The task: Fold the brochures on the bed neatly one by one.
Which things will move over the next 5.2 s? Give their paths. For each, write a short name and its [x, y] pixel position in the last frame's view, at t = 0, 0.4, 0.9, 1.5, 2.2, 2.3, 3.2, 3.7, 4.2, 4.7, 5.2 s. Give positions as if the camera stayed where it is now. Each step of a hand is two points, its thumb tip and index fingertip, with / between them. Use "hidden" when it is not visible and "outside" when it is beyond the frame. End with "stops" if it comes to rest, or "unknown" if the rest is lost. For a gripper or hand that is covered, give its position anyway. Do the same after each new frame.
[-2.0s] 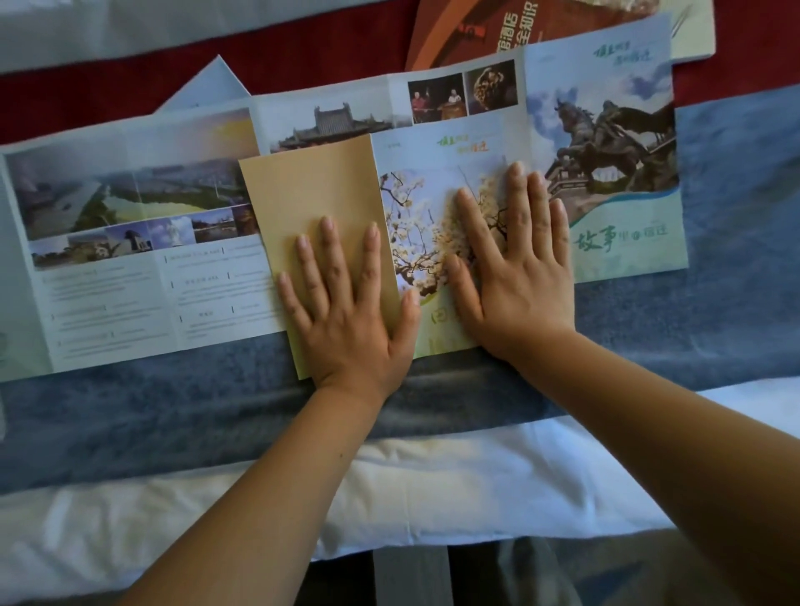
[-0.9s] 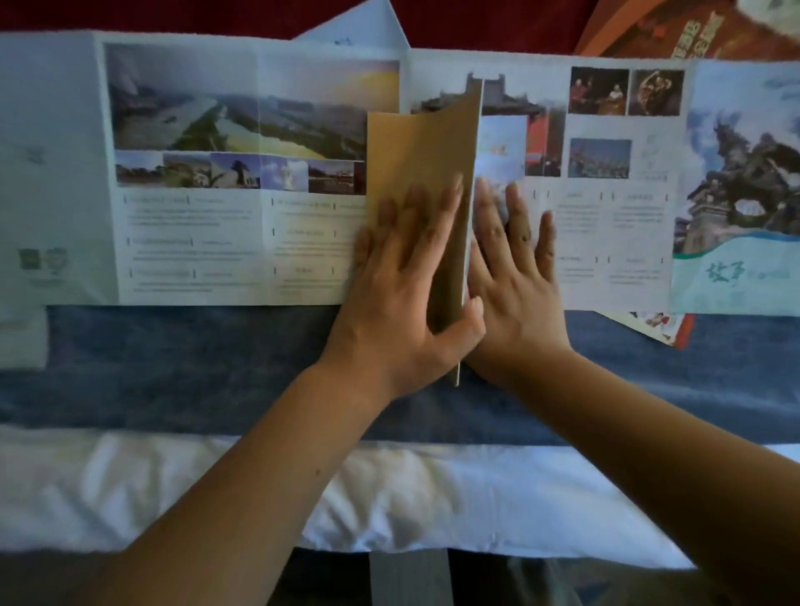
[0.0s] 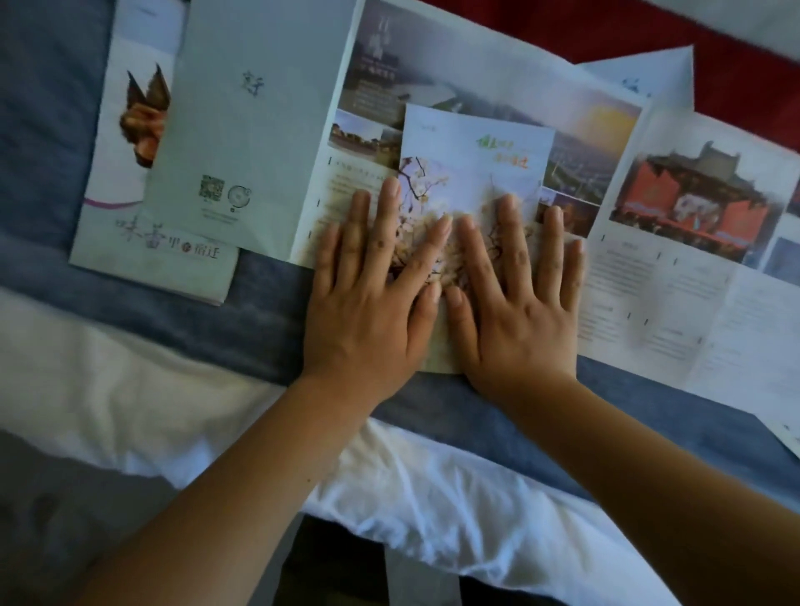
blossom cover brochure: [465, 237] [434, 227] [347, 205] [194, 144] [131, 112] [135, 113] [175, 132] [169, 128] [150, 134] stops
horse statue cover brochure: [600, 200] [600, 200] [600, 200] [600, 200] [600, 200] [600, 200] [600, 200] [600, 200] [600, 200] [716, 201] [675, 284]
left hand: [434, 281]/[435, 214] [413, 269]/[402, 198] [260, 222]/[254, 144] [93, 170]/[106, 116] [66, 150]/[53, 99] [83, 161]/[69, 107] [195, 236]/[157, 132] [190, 240]/[124, 133] [354, 149]/[320, 41] [660, 175]/[653, 89] [632, 272]/[625, 194]
right hand: [455, 285]/[475, 217] [553, 261]/[580, 193] [469, 255]/[488, 177] [282, 238]/[280, 147] [192, 211]/[185, 126] [198, 211]/[186, 129] [202, 192]/[149, 79] [195, 182]/[132, 55] [416, 117]/[415, 30] [763, 205]/[799, 151] [721, 312]/[776, 257]

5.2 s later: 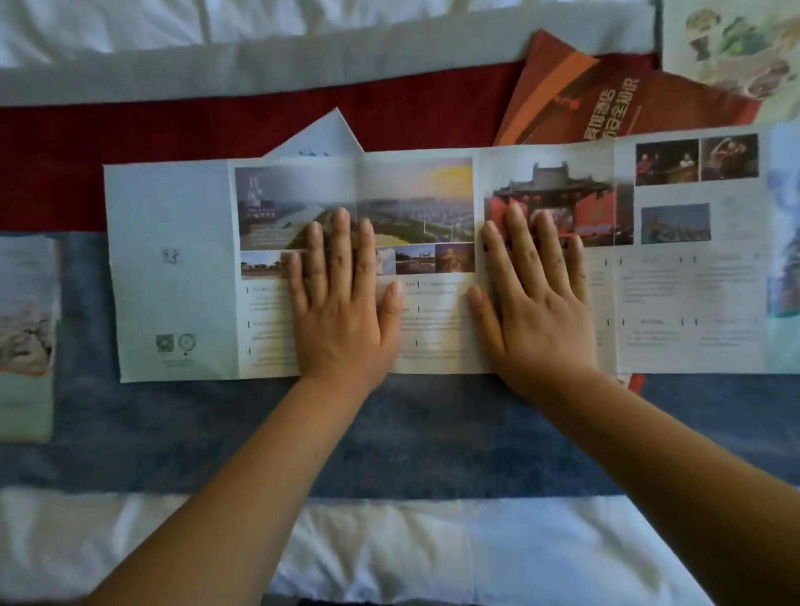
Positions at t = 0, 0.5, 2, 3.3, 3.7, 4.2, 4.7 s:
horse statue cover brochure: [478, 262] [452, 322] [381, 331] [402, 334] [412, 321] [426, 320] [436, 317]
left hand: [391, 282]/[356, 226] [336, 353]/[315, 295] [227, 356]/[147, 305] [126, 369]/[153, 286] [165, 338]/[171, 281] [178, 327]/[172, 280] [234, 327]/[219, 265]
right hand: [477, 284]/[501, 219] [444, 341]/[464, 276] [353, 358]/[382, 285] [282, 319]/[301, 254] [287, 319]/[285, 262] [440, 342]/[458, 273] [420, 333]/[437, 268]

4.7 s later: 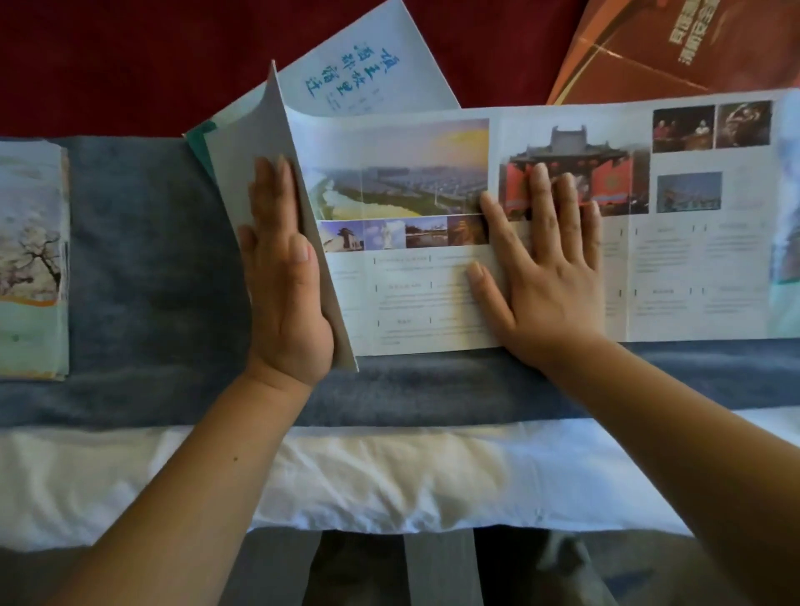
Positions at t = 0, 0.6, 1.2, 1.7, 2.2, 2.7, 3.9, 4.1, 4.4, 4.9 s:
horse statue cover brochure: [512, 231] [654, 223] [650, 225] [484, 249] [420, 255] [473, 252] [550, 240] [548, 240] [545, 239] [489, 241]
left hand: [305, 229]/[276, 167] [465, 236]/[423, 167] [482, 253]/[459, 188] [325, 279]/[298, 216] [247, 274]/[204, 217] [383, 288]/[314, 204] [556, 288]/[488, 202] [551, 288]/[488, 202] [551, 287]/[486, 201] [499, 281]/[461, 227]
right hand: [479, 260]/[499, 190] [541, 263]/[543, 202] [585, 275]/[615, 191] [436, 296]/[460, 214] [434, 264]/[456, 192] [453, 273]/[465, 201] [593, 271]/[616, 204] [593, 269]/[615, 205] [589, 270]/[608, 205] [481, 289]/[500, 210]

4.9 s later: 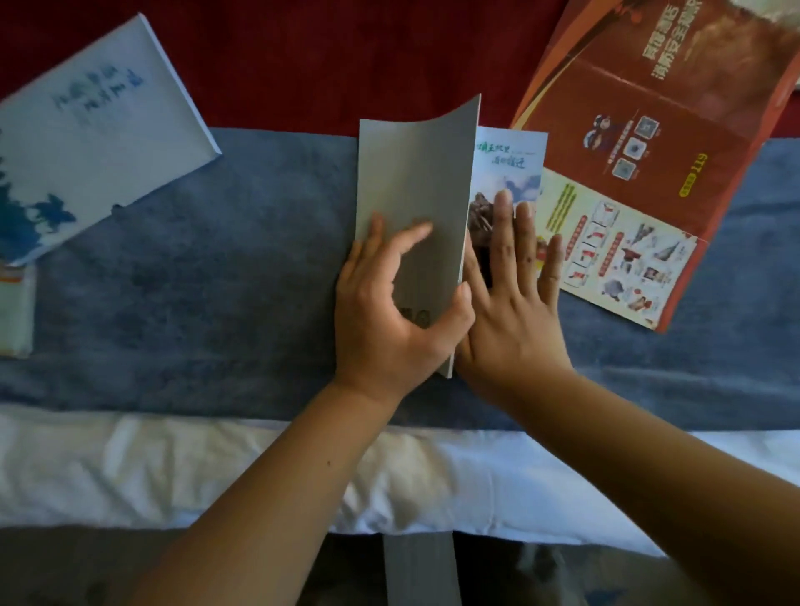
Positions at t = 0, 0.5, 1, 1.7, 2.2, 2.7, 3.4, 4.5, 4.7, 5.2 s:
horse statue cover brochure: [456, 244] [301, 216] [284, 222] [282, 227] [52, 233] outside outside [44, 232] [38, 229] [12, 241]
white and teal paper sleeve: [94, 140] [94, 140] [94, 140] [94, 140] [94, 140] [101, 87] [131, 63] [131, 63] [131, 63] [154, 68]
left hand: [460, 284]/[428, 228] [229, 277]/[219, 237] [245, 283]/[224, 230] [244, 289]/[221, 236] outside outside outside [47, 286]/outside [41, 291]/outside [88, 247]/[35, 188]
right hand: [448, 291]/[470, 214] [287, 284]/[299, 204] [263, 288]/[269, 223] [284, 286]/[306, 215] [99, 307]/[88, 237] [45, 237]/[54, 158] outside [69, 255]/[11, 199] [61, 254]/outside [126, 181]/[124, 105]

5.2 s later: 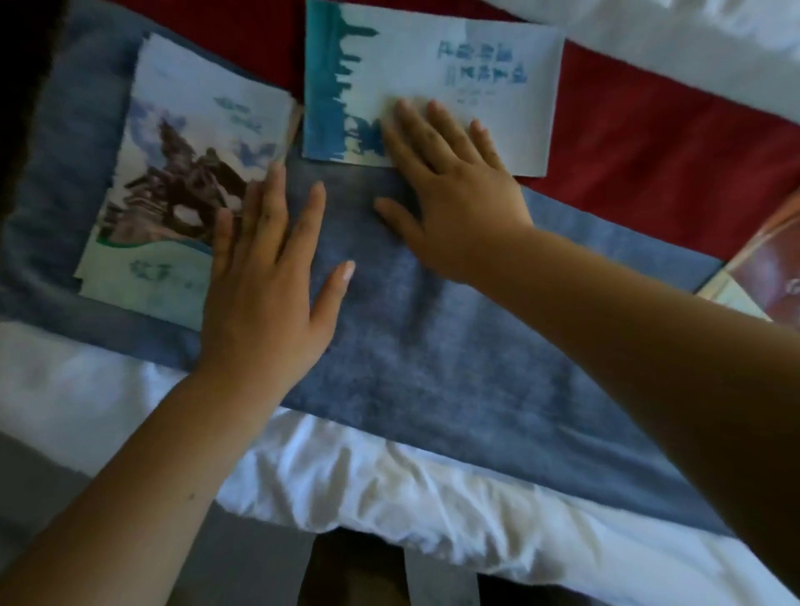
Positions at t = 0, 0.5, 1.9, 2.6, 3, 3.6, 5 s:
red fire safety brochure: [765, 269] [765, 269] [703, 345] [690, 350] [664, 356] [616, 353] [571, 318]
white and teal paper sleeve: [431, 90] [570, 134] [723, 149] stops
left hand: [342, 255]/[306, 182] [517, 206]/[523, 151] [798, 345]/[789, 302] [755, 350]/[774, 305] [744, 331]/outside [694, 385]/[708, 323] [626, 396]/[574, 295]
right hand: [381, 195]/[394, 117] [555, 275]/[564, 209] [717, 482]/[724, 416] [774, 459]/[789, 385] [790, 434]/outside [753, 423]/[755, 386] [639, 361]/[679, 306]

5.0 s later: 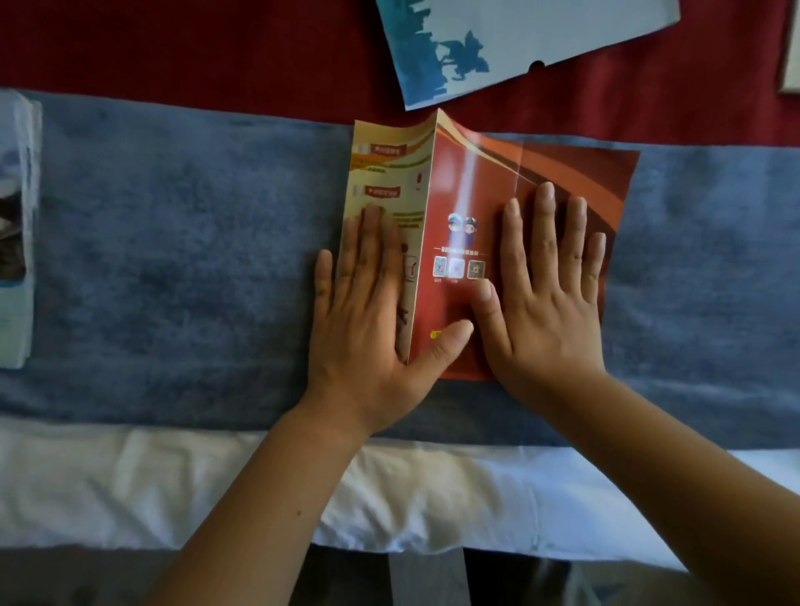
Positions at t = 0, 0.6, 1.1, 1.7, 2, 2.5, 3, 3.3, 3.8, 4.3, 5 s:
red fire safety brochure: [475, 256] [369, 222] [307, 232] [300, 230] [262, 223] [217, 205] [289, 187] [308, 225] [273, 240] outside outside
left hand: [462, 315]/[391, 220] [295, 273]/[250, 185] [244, 268]/[190, 185] [266, 264]/[221, 200] [208, 254]/[200, 186] [195, 238]/[175, 167] [259, 208]/[270, 162] [276, 224]/[226, 134] [274, 254]/[249, 189] outside outside
right hand: [481, 274]/[521, 200] [359, 262]/[387, 181] [303, 257]/[317, 187] [320, 240]/[356, 169] [270, 221]/[303, 148] [198, 215]/[263, 118] [273, 201]/[317, 90] [330, 263]/[332, 196] [283, 290]/[303, 212] outside outside

